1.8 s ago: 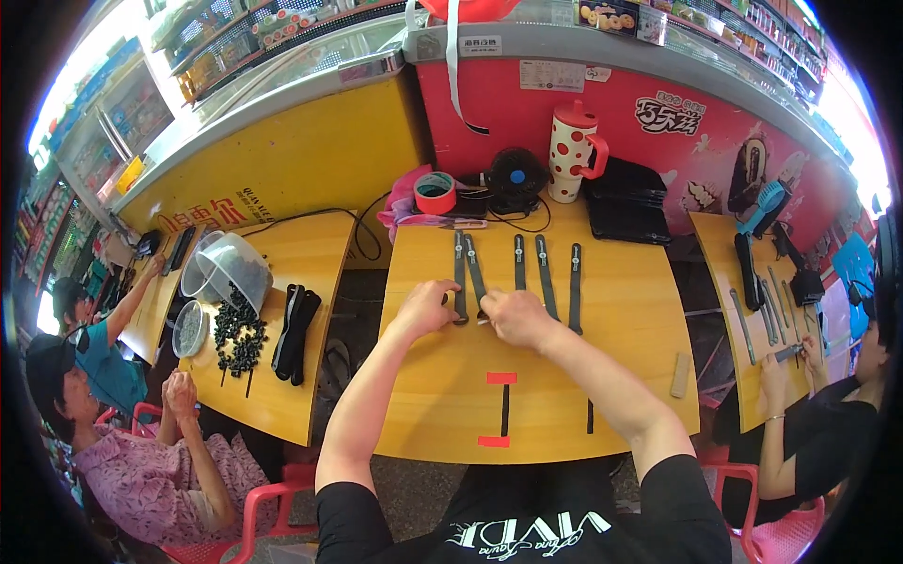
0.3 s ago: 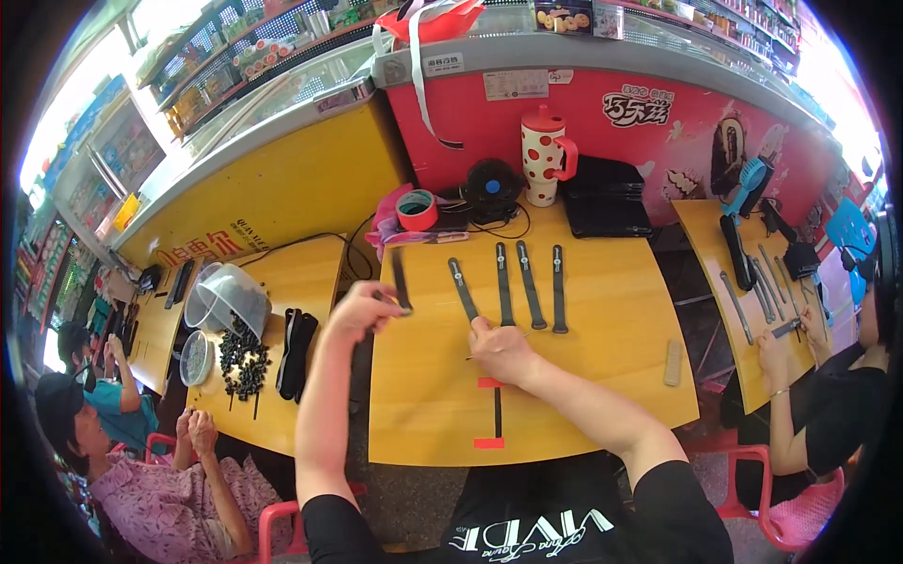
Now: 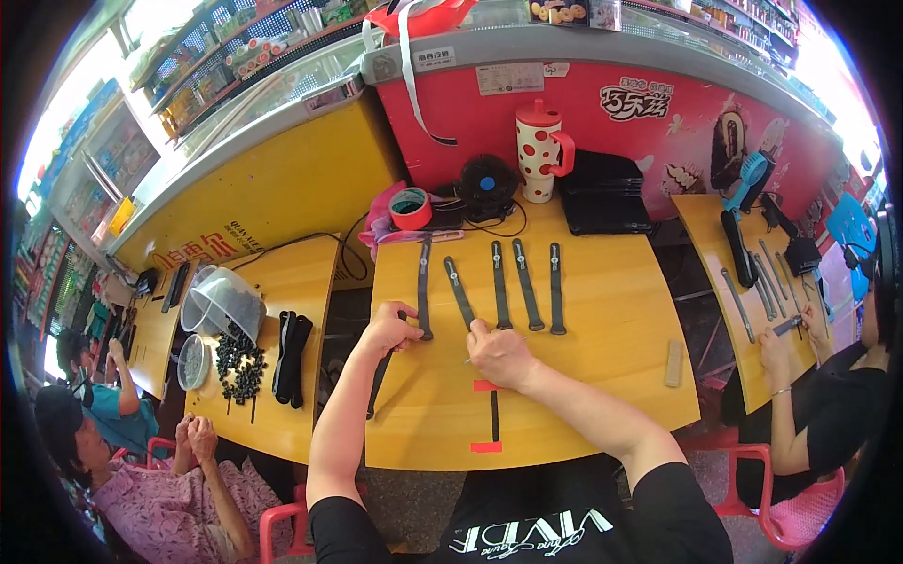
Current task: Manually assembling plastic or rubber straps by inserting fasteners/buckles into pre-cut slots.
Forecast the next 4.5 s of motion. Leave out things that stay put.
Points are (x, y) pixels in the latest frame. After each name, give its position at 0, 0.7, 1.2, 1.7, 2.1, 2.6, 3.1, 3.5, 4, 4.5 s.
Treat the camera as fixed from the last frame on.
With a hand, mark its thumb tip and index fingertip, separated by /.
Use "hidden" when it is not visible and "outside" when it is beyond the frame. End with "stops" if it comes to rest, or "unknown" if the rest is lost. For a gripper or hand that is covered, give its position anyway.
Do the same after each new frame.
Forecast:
dark gray rubber strap: (423, 288) (436, 293) (447, 290) (447, 266) (456, 300) stops
dark gray rubber strap: (461, 295) (470, 286) (474, 285) (476, 283) (476, 293) stops
dark gray layered rubber strap: (378, 381) hidden hidden (378, 309) (348, 321) (536, 474) (527, 499) (533, 493) (534, 488) (536, 474)
small thin metal tool: (470, 361) (467, 348) (466, 349) (503, 367) (537, 383) (551, 415) (565, 452) (563, 455) (560, 455) (556, 462)
left hand: (421, 331)/(416, 317) (441, 319)/(432, 290) (450, 314)/(449, 284) (470, 317)/(471, 299) (454, 291)/(450, 260) (562, 490)/(533, 415) (534, 465)/(557, 460) (538, 457)/(561, 452) (538, 455)/(560, 453) (539, 463)/(551, 469)
right hand: (481, 351)/(482, 344) (484, 343)/(485, 335) (484, 343)/(487, 337) (485, 343)/(483, 330) (542, 385)/(543, 374) (543, 473)/(540, 469) (573, 464)/(568, 451) (576, 470)/(571, 456) stops

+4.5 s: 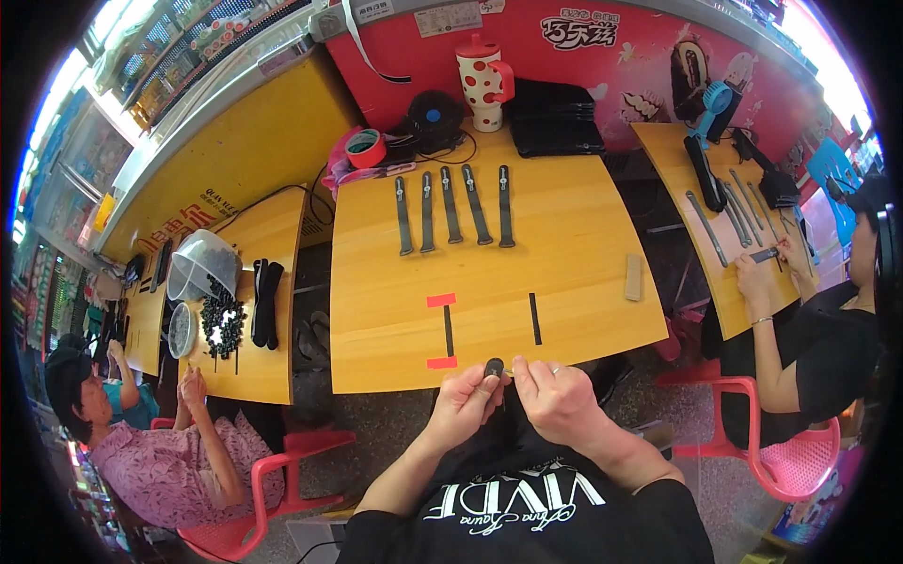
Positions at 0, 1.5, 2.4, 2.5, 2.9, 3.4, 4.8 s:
dark gray layered rubber strap: (491, 388) (505, 412) (511, 406) (510, 405) (503, 406) (496, 404) (472, 386)
small thin metal tool: (509, 374) hidden hidden hidden hidden hidden (572, 404)
left hand: (493, 376)/(507, 384) (493, 380)/(497, 355) (484, 361)/(508, 356) (484, 360)/(508, 356) (483, 360)/(509, 357) (491, 365)/(511, 365) (464, 337)/(478, 351)
right hand: (529, 389)/(524, 361) (512, 374)/(530, 375) (514, 369)/(520, 371) (518, 367)/(524, 368) (515, 365)/(530, 368) (521, 381)/(526, 378) (509, 444)/(518, 440)

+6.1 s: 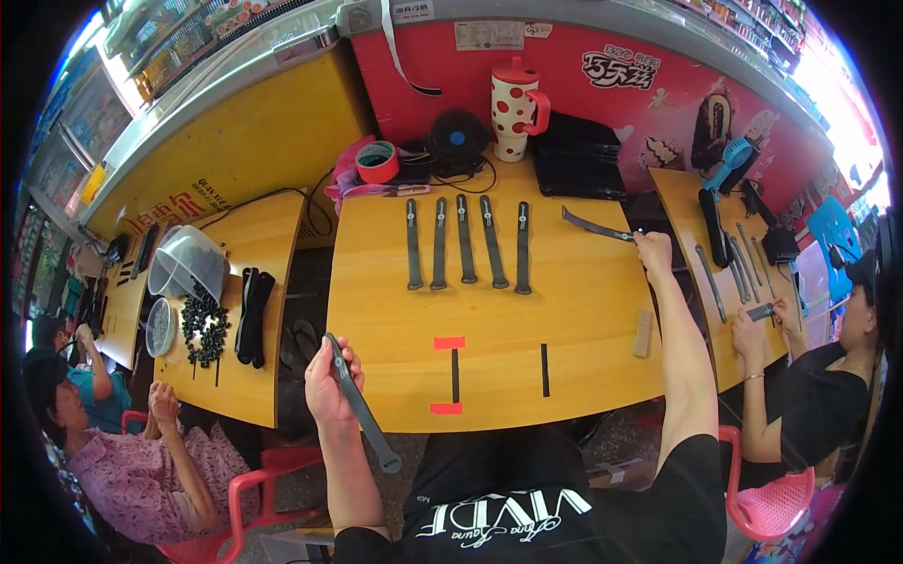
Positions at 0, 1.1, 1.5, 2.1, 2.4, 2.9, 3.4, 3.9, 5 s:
dark gray layered rubber strap: (358, 405) (476, 462) (480, 466) (481, 463) (481, 464) (483, 466) (486, 468) (489, 465) (510, 429)
small thin metal tool: (639, 233) (512, 419) (508, 416) (506, 413) (508, 411) (508, 415) (512, 419) hidden hidden
left hand: (322, 340)/(340, 343) (468, 401)/(491, 404) (478, 414)/(500, 411) (479, 409)/(499, 409) (480, 413)/(501, 411) (491, 421)/(501, 416) (498, 423)/(505, 425) (504, 428)/(498, 438) (500, 437)/(501, 425)
right hand: (634, 234)/(642, 252) (519, 427)/(514, 418) (517, 428)/(518, 424) (515, 423)/(517, 421) (518, 421)/(519, 419) (525, 427)/(522, 422) (542, 418)/(531, 417) (535, 427)/(534, 416) (525, 429)/(545, 418)

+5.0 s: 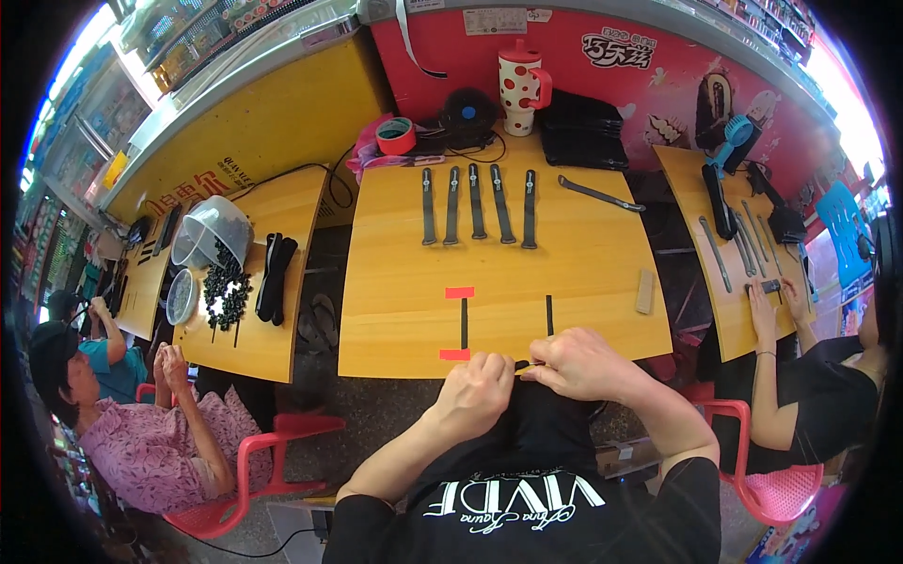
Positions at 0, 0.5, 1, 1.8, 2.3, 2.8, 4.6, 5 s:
dark gray layered rubber strap: (514, 374) (505, 405) (510, 387) (514, 378) (508, 395) (511, 393) (511, 381) (497, 403)
left hand: (504, 383)/(505, 370) (505, 363)/(503, 359) (508, 383)/(507, 380) (501, 379)/(503, 362) (509, 367)/(506, 374) (508, 388)/(498, 391) (510, 369)/(511, 368) (507, 372)/(518, 367)
right hand: (528, 373)/(547, 365) (521, 364)/(531, 368) (514, 385)/(536, 382) (526, 373)/(540, 370) (518, 375)/(526, 376) (510, 388)/(537, 383) (516, 371)/(536, 372) (519, 364)/(539, 371)

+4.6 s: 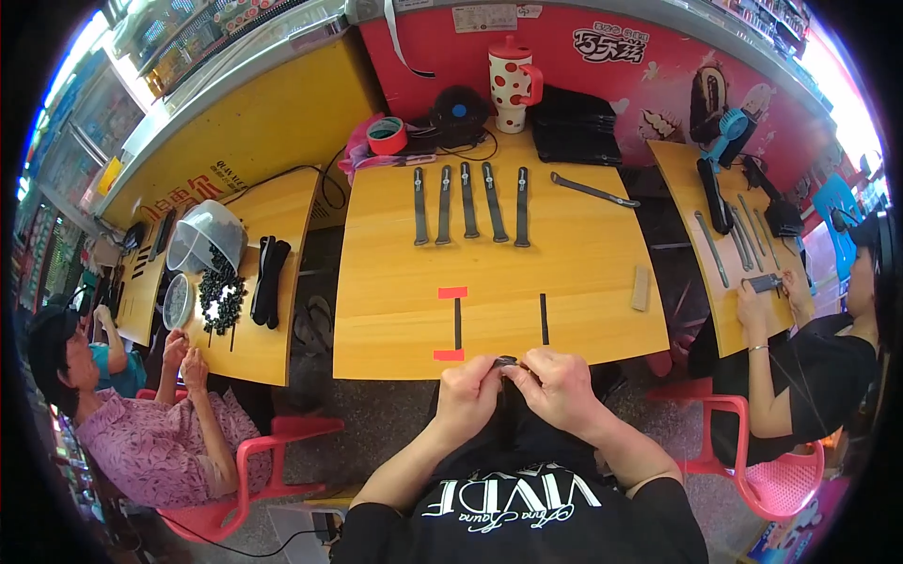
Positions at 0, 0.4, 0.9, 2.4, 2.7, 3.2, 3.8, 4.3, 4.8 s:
dark gray rubber strap: hidden hidden hidden hidden hidden (443, 404) (476, 395) (415, 310) (378, 187)
dark gray layered rubber strap: (505, 381) (492, 404) (492, 421) (492, 426) (486, 428) (373, 319) (364, 360) (362, 301) (362, 301)
small thin metal tool: hidden hidden hidden (499, 401) (487, 407) hidden hidden (588, 310) (571, 306)
left hand: (505, 369)/(505, 368) (501, 373)/(512, 367) (496, 375)/(507, 377) (499, 377)/(508, 384) (496, 371)/(503, 383) (337, 275)/(344, 287) (355, 272)/(359, 277) (426, 283)/(441, 294) (382, 199)/(369, 192)
right hand: (510, 371)/(530, 372) (513, 364)/(533, 371) (508, 379)/(536, 382) (510, 395)/(521, 392) (508, 393)/(524, 395) (482, 469)/(511, 462) (541, 397)/(564, 397) (580, 311)/(582, 328) (569, 309)/(576, 313)

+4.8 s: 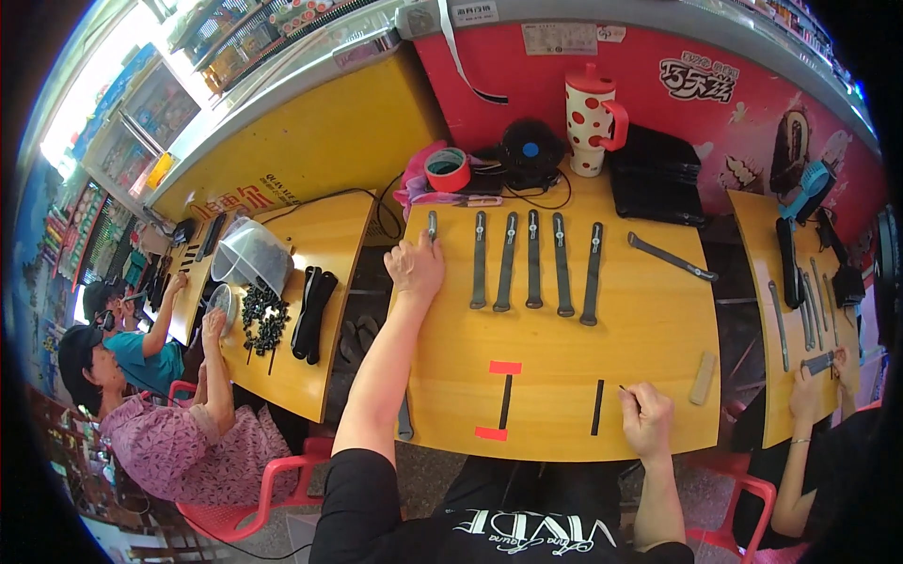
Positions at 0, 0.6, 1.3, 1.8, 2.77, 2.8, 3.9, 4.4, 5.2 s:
dark gray rubber strap: (432, 233) (427, 269) stops
dark gray layered rubber strap: (405, 416) (405, 416) (473, 533) (501, 539) (524, 498) (525, 498) (530, 505) (521, 479) (526, 507)
small thin metal tool: (626, 391) (616, 382) (517, 466) (534, 462) (537, 456) (537, 458) (543, 466) (555, 447) (548, 466)
left hand: (437, 242)/(424, 231) (397, 301)/(372, 309) (478, 445)/(506, 440) (508, 450)/(533, 454) (521, 452)/(522, 457) (520, 453)/(518, 457) (531, 460)/(533, 472) (520, 451)/(525, 441) (527, 468)/(529, 463)
right hand: (624, 393)/(630, 399) (619, 385)/(626, 391) (528, 471)/(530, 470) (539, 470)/(545, 471) (556, 467)/(555, 466) (558, 465)/(557, 463) (557, 469)/(552, 468) (568, 460)/(572, 461) (558, 471)/(567, 476)

